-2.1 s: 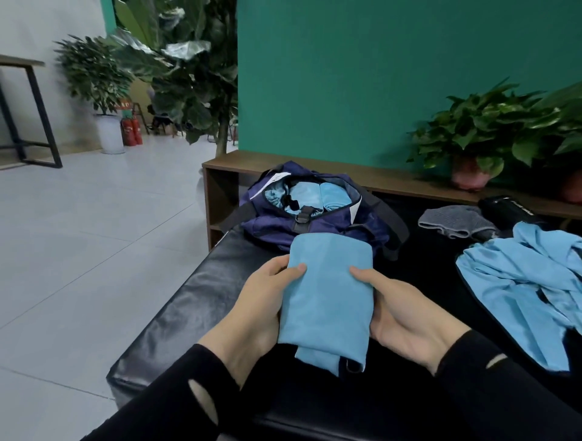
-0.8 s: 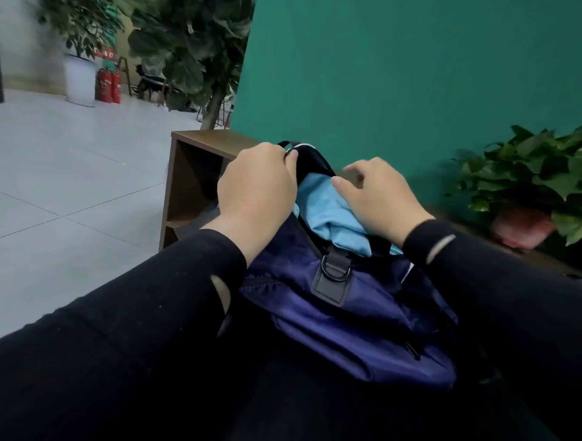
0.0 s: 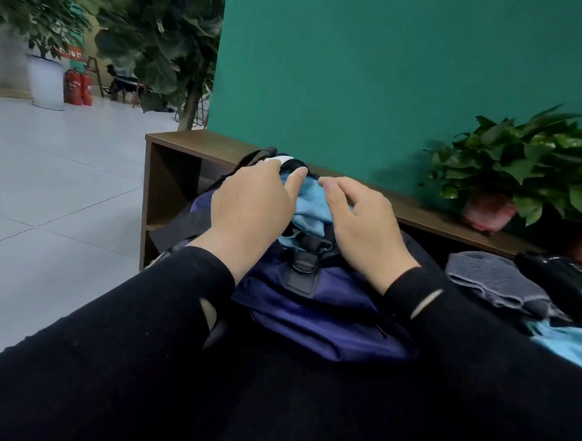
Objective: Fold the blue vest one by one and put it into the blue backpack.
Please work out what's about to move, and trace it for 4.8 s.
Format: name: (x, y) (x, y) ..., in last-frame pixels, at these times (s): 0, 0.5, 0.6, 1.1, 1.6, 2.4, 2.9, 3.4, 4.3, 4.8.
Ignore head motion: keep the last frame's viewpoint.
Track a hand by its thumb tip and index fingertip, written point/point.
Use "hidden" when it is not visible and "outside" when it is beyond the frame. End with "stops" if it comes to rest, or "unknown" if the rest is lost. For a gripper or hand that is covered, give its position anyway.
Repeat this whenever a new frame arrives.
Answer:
light blue vest with black trim: (559, 341) (559, 341) (559, 341) (539, 359) (571, 371) (507, 349) (416, 321) (349, 304) (387, 379) (379, 374)
dark blue backpack: (309, 268) (321, 256) stops
left hand: (297, 166)/(281, 167) outside outside outside outside outside (569, 381)/(477, 337) (428, 331)/(382, 310) outside outside
right hand: (331, 181)/(316, 199) outside outside outside outside outside outside outside outside outside

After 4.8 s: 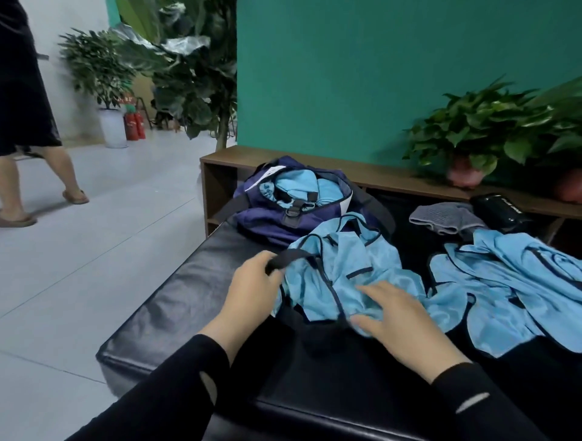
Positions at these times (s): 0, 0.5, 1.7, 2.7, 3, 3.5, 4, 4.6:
light blue vest with black trim: (346, 273) (333, 285) (367, 255) (360, 299) (355, 304) (351, 284) (370, 289) (364, 299)
left hand: (279, 269)/(284, 264) (292, 255)/(290, 227) (330, 135)/(340, 148) (310, 275)/(298, 260) (274, 296)/(254, 304) (216, 246)/(211, 224) (340, 241)/(339, 254) (361, 173)/(404, 138)
right hand: (349, 316)/(351, 293) (374, 289)/(375, 276) (462, 253)/(452, 245) (345, 283)/(355, 242) (375, 262)/(391, 283) (496, 172)/(469, 196) (491, 170)/(482, 168) (369, 187)/(362, 163)

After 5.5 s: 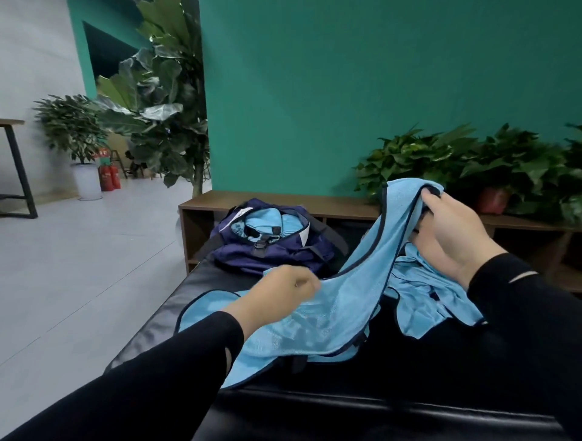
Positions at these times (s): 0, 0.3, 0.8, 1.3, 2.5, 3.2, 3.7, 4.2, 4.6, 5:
light blue vest with black trim: (327, 309) (317, 307) (310, 309) (308, 237) (341, 290) (317, 295) (303, 288) (308, 278) (319, 276) (325, 272)
left hand: (316, 283)/(318, 294) (270, 260)/(265, 256) (277, 224)/(276, 234) (231, 110)/(234, 91) (233, 137)/(249, 144) (295, 251)/(293, 249) (259, 342)/(266, 316) (247, 270)/(243, 277) (327, 299)/(311, 292) (286, 300)/(292, 300)
right hand: (424, 191)/(405, 186) (419, 200)/(398, 197) (404, 233)/(406, 246) (417, 103)/(411, 98) (452, 139)/(442, 132) (328, 242)/(332, 250) (337, 357)/(342, 340) (360, 277)/(365, 286) (344, 296)/(349, 299) (363, 318)/(373, 316)

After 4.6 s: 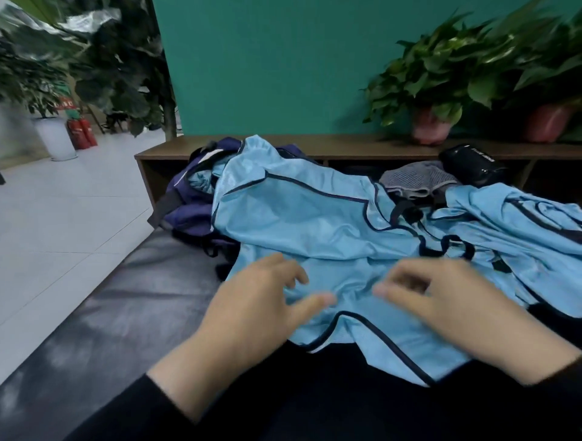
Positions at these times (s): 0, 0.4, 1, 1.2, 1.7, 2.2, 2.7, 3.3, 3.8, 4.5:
light blue vest with black trim: (323, 255) (333, 247) (320, 263) (321, 282) (316, 288) (308, 276) (316, 276) (328, 280) (323, 288) (325, 294)
left hand: (339, 299)/(310, 279) (267, 301)/(278, 295) (147, 339)/(160, 332) (139, 401)/(155, 394) (199, 364)/(214, 355) (220, 252)/(223, 239) (253, 199)/(249, 190) (218, 259)/(226, 254) (184, 358)/(207, 351) (202, 379)/(192, 388)
right hand: (370, 291)/(376, 290) (406, 327)/(426, 327) (497, 342)/(477, 359) (487, 409)/(474, 435) (443, 364)/(429, 371) (388, 243)/(381, 229) (378, 244)/(386, 241) (466, 260)/(448, 255) (548, 376)/(528, 392) (475, 402)/(470, 409)

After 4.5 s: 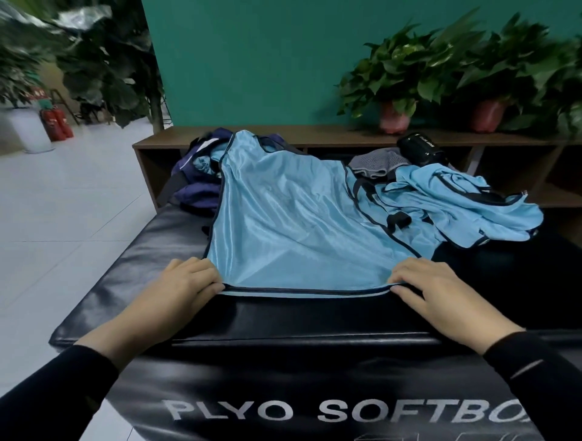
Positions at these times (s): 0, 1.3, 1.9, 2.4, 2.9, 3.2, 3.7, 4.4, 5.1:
light blue vest with black trim: (300, 227) (300, 181) (287, 236) (282, 138) outside (279, 189) (283, 228) (282, 252) (285, 222)
left hand: (226, 280)/(216, 293) outside/(12, 100) (82, 96)/(25, 111) unknown
right hand: (390, 287)/(388, 293) (556, 76)/(517, 105) (462, 94)/(497, 115) outside outside (400, 222)/(394, 219) (391, 284)/(376, 272) (430, 253)/(409, 253) (377, 158)/(375, 160)

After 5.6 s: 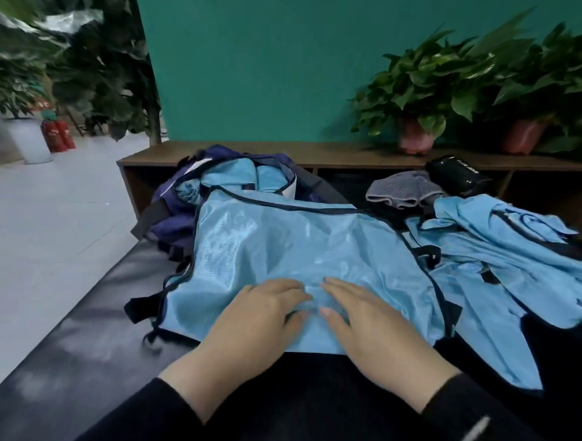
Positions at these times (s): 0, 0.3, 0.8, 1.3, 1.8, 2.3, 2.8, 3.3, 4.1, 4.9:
light blue vest with black trim: (305, 268) (302, 277) (293, 261) (325, 219) (440, 417) (304, 333) (299, 347) (301, 353) (304, 371) (289, 364)
left hand: (304, 309)/(314, 300) (248, 353)/(256, 301) (166, 305)/(183, 293) outside/(36, 62) outside (186, 212)/(183, 201) (174, 320)/(150, 339) (154, 356)/(157, 322) (121, 398)/(137, 361) (309, 346)/(305, 329)
right hand: (324, 301)/(317, 272) (391, 367)/(378, 304) (416, 312)/(402, 301) outside unknown

